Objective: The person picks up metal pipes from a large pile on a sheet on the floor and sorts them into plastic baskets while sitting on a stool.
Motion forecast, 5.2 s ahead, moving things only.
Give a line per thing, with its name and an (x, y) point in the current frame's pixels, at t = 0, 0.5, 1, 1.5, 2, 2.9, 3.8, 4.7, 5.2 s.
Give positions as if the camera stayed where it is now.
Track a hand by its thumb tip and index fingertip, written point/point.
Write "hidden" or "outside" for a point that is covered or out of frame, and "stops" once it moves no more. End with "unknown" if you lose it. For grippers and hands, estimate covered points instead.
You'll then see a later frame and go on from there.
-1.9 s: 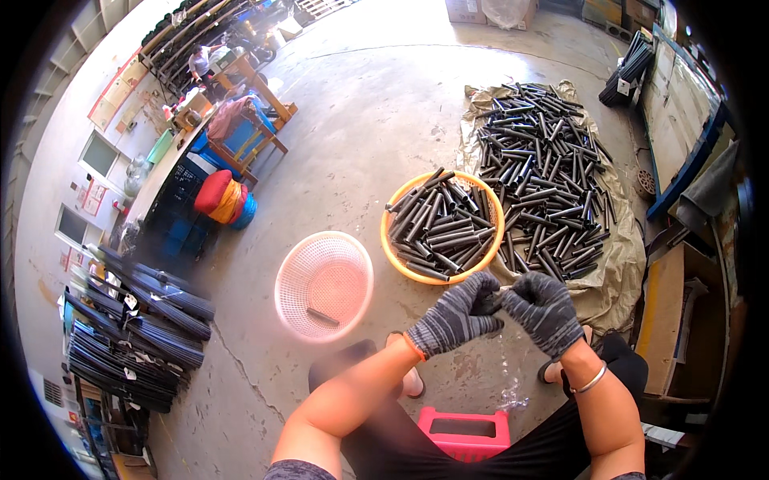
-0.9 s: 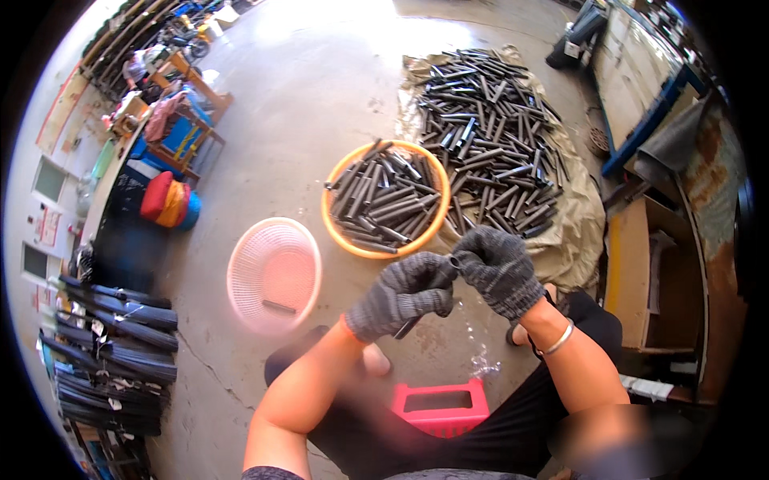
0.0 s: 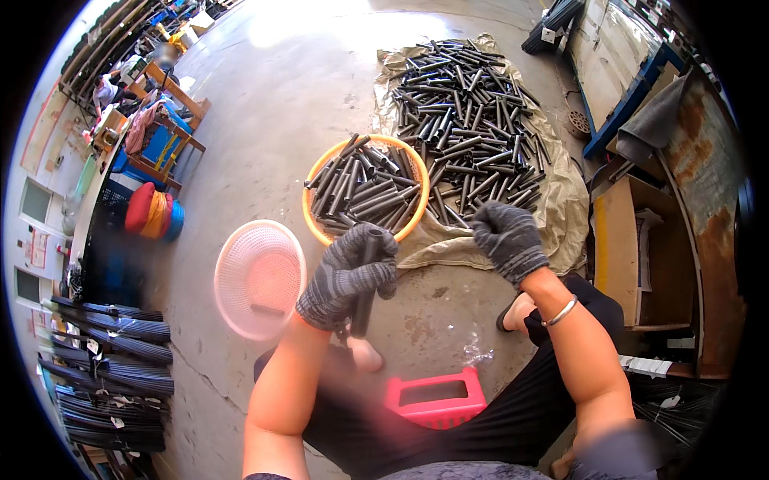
dark metal pipe: (365, 288) (357, 269) (357, 254) (369, 267) (383, 255) (367, 267) (367, 245) (363, 235) (368, 228)
left hand: (391, 270)/(389, 249) (373, 234)/(376, 225) (378, 232)/(378, 220) (372, 221)/(384, 218) (372, 215)/(384, 217) (363, 218)/(376, 219) (376, 210)/(383, 217) (369, 211)/(377, 215) (375, 207)/(383, 212)
right hand: (478, 226)/(481, 224) (482, 299)/(467, 270) (375, 219)/(370, 210) (467, 312)/(467, 304) (403, 224)/(397, 219) (442, 299)/(444, 297) (463, 334)/(468, 325) (445, 268)/(445, 262) (467, 332)/(468, 324)

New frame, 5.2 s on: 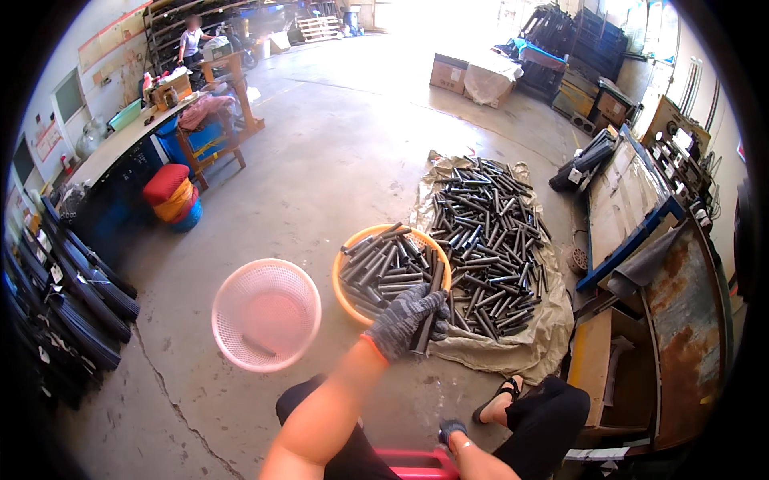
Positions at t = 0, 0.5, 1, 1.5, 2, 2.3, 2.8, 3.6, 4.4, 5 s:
dark metal pipe: (430, 308) (423, 303) (419, 296) (411, 279) (426, 292) (439, 282) (442, 298) (428, 281) (415, 259) (438, 284)
left hand: (442, 294)/(444, 299) (431, 290)/(436, 296) (425, 287)/(433, 285) (419, 278)/(426, 282) (433, 290)/(436, 298) (444, 282)/(446, 290) (448, 304)/(450, 305) (431, 295)/(433, 302) (423, 276)/(427, 278) (438, 300)/(441, 306)
right hand: (440, 417)/(441, 411) (427, 353)/(428, 341) (436, 288)/(430, 280) (418, 420)/(421, 404) (423, 361)/(423, 357) (436, 388)/(441, 385) (430, 365)/(431, 366) (422, 375)/(423, 369) (446, 388)/(440, 392) (432, 385)/(432, 381)

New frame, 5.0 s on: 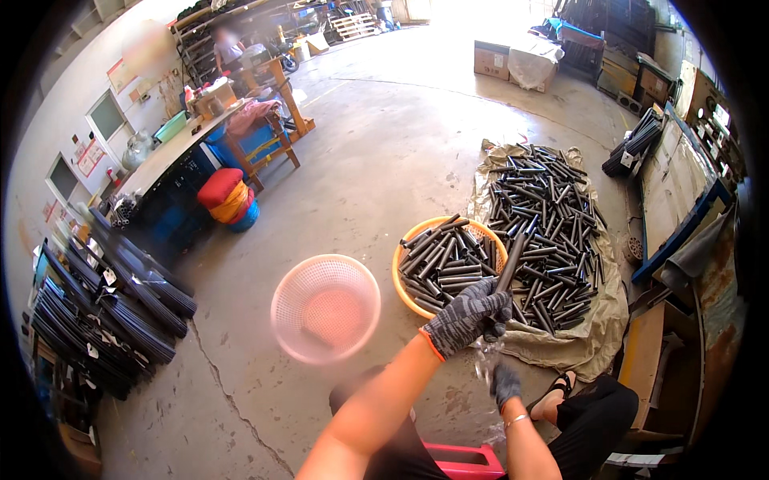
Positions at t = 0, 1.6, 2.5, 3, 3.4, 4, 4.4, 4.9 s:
dark metal pipe: (506, 276) (505, 270) (528, 288) (524, 284) (455, 236) (438, 240) (444, 240) (436, 235)
clear plastic film strip: (485, 360) (470, 365) (474, 381) (489, 360) (485, 377) (453, 340) (469, 376) (477, 373)
left hand: (506, 292)/(509, 298) (501, 300)/(503, 299) (511, 319)/(507, 312) (507, 314)/(505, 302) (483, 251)/(484, 254) (456, 251)/(464, 252) (464, 253)/(469, 252) (465, 249)/(473, 249)
right hand: (494, 379)/(495, 375) (500, 382)/(501, 379) (505, 405)/(503, 409) (500, 315)/(492, 315) (495, 417)/(495, 419) (470, 319)/(459, 326) (471, 389)/(476, 377) (482, 409)/(484, 406)

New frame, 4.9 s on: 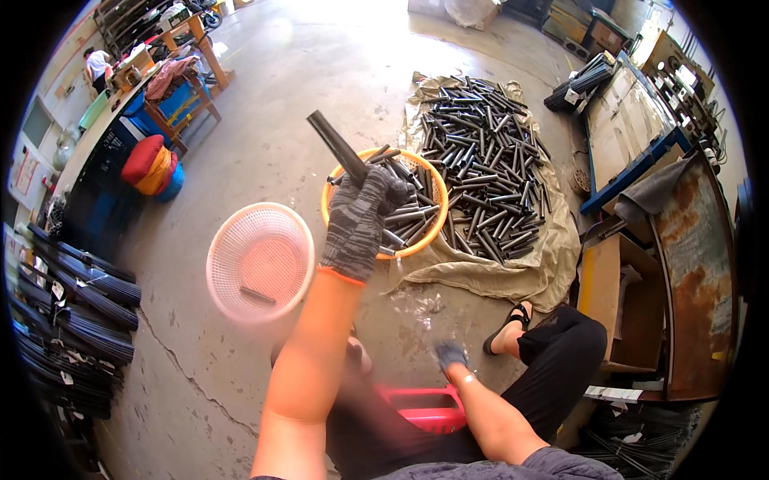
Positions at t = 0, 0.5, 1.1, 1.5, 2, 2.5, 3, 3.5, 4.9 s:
dark metal pipe: (347, 158) (362, 178) (438, 226) (449, 258) (449, 256) (429, 325) (279, 280) stops
clear plastic film strip: (423, 310) (406, 299) (412, 316) stops
left hand: (384, 173)/(394, 174) (374, 180)/(391, 182) (424, 242)/(429, 219) (439, 257)/(440, 241) (441, 259)/(441, 241) (449, 249)/(441, 232) (441, 238)/(432, 223) (442, 240)/(435, 219) (401, 237)/(397, 203)
right hand: (436, 347)/(438, 343) (415, 248)/(414, 238) (439, 280)/(441, 270) (447, 282)/(440, 278) (480, 269)/(465, 266) (435, 317)/(432, 324) (436, 324)/(434, 330) (466, 360)/(463, 367) (410, 432)/(416, 433)

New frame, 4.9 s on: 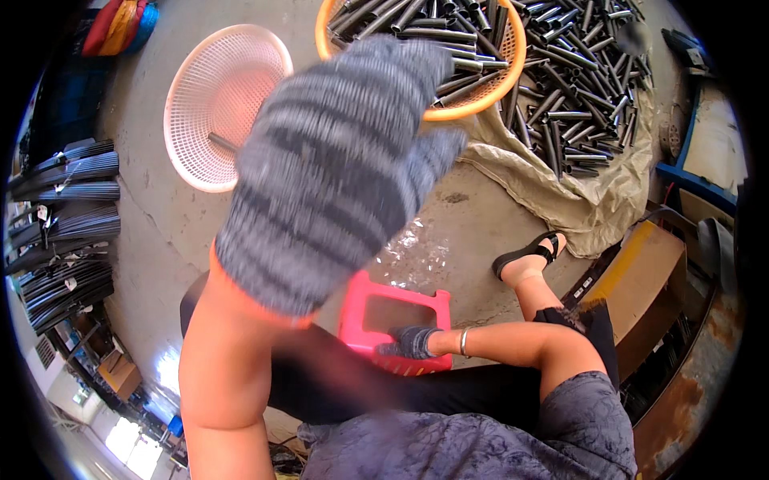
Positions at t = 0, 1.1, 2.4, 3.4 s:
dark metal pipe: hidden (467, 91) hidden (449, 308)
red plastic stool: (394, 324) (413, 357) stops
left hand: (451, 149)/(471, 65) (463, 286)/(461, 279) (423, 216)/(408, 189) (487, 305)/(529, 285)
right hand: (378, 348)/(387, 340) (449, 121)/(460, 112) (457, 227)/(454, 203) (517, 333)/(505, 321)

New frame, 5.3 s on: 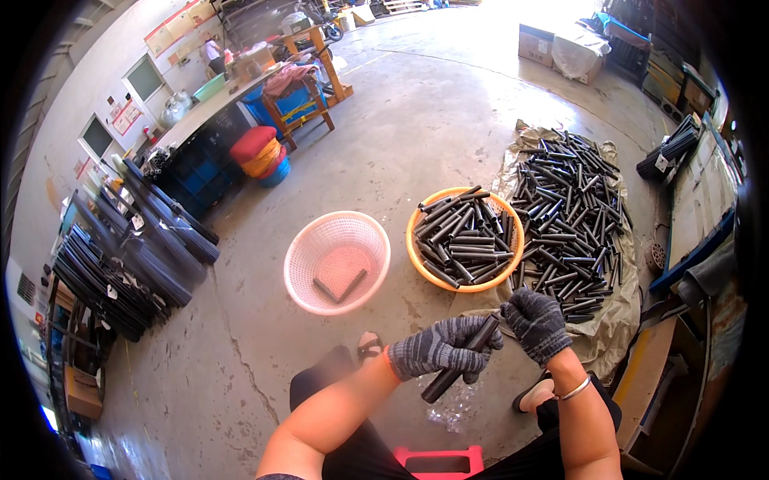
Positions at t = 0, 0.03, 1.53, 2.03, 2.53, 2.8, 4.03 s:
dark metal pipe: (461, 359) (461, 359) (458, 325) (440, 344) (426, 322) (461, 339) (421, 305)
left hand: (485, 361)/(500, 342) (485, 360)/(500, 341) (474, 329)/(472, 310) (470, 308)/(479, 292) (444, 280)/(444, 270) (488, 301)/(498, 289) (428, 267)/(432, 270)
right hand: (507, 307)/(515, 309) (508, 307)/(516, 309) (480, 316)/(482, 306) (508, 317)/(516, 303) (537, 265)/(542, 244) (492, 303)/(485, 287) (476, 405)/(475, 400)

